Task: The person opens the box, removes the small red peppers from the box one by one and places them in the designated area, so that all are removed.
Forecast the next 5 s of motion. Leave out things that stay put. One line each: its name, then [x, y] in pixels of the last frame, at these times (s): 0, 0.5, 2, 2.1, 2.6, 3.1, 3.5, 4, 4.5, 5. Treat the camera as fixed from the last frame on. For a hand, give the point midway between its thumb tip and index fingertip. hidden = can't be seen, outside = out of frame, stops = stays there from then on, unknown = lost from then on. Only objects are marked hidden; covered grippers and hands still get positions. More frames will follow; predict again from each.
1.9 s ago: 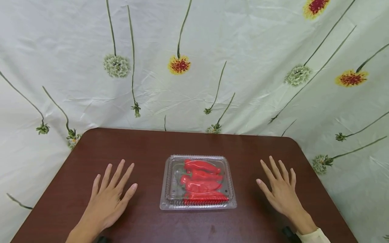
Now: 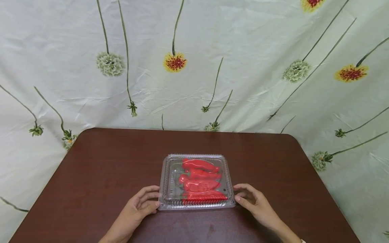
left hand: [152, 194] [154, 196] [159, 203] [159, 203] [158, 203] [158, 203] [158, 203] [157, 201] [155, 198] [153, 193]
right hand: [227, 192] [224, 193] [222, 199] [222, 200] [223, 203] [222, 205] [222, 203] [222, 204] [226, 196] [226, 195]

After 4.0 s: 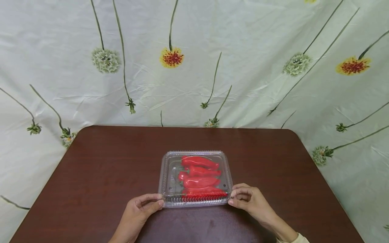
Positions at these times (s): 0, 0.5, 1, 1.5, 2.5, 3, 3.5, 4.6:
clear plastic clamshell box: [196, 179] [196, 178] [196, 177] [195, 177] [195, 175] [195, 171] stops
left hand: [157, 198] [155, 196] [152, 190] [150, 187] [149, 161] [150, 138] [154, 133] [158, 147]
right hand: [222, 200] [225, 192] [225, 191] [226, 188] [229, 158] [226, 138] [222, 134] [215, 145]

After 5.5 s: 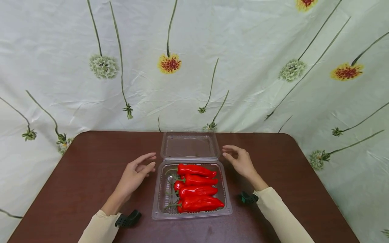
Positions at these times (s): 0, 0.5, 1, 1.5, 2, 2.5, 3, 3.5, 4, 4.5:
left hand: [148, 158] [153, 175] [156, 187] [156, 189] stops
right hand: [215, 151] [209, 157] [200, 175] [188, 197] [182, 205] [181, 206] stops

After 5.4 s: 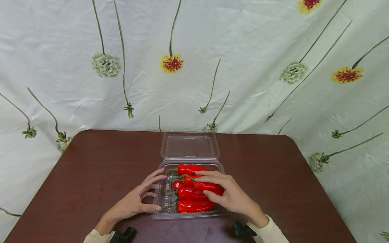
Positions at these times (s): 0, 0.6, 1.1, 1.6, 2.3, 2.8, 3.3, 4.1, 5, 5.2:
small red pepper: [209, 188] [220, 173] [231, 166] [237, 158] stops
right hand: [192, 186] [202, 174] [214, 160] [223, 149] [224, 147] [225, 149] [227, 148] [229, 148] [207, 155] [200, 162]

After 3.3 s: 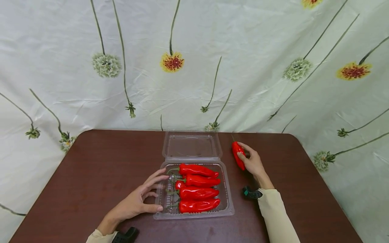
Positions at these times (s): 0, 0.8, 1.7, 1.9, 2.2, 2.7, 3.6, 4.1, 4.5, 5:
right hand: [229, 148] [231, 147] [209, 155] [202, 162] [191, 176] [184, 194] [186, 197] [185, 197] [186, 196] [189, 192]

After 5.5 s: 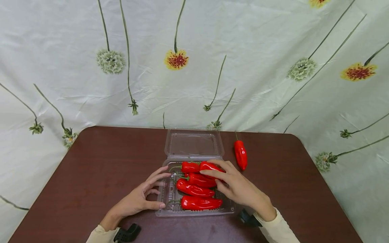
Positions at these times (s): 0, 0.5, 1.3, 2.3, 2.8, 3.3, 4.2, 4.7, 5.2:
small red pepper: [215, 172] [227, 158] [243, 148] [254, 152] [254, 154] stops
right hand: [201, 178] [213, 164] [229, 150] [244, 146] [243, 148] [242, 148] [245, 147] [234, 146] [218, 159]

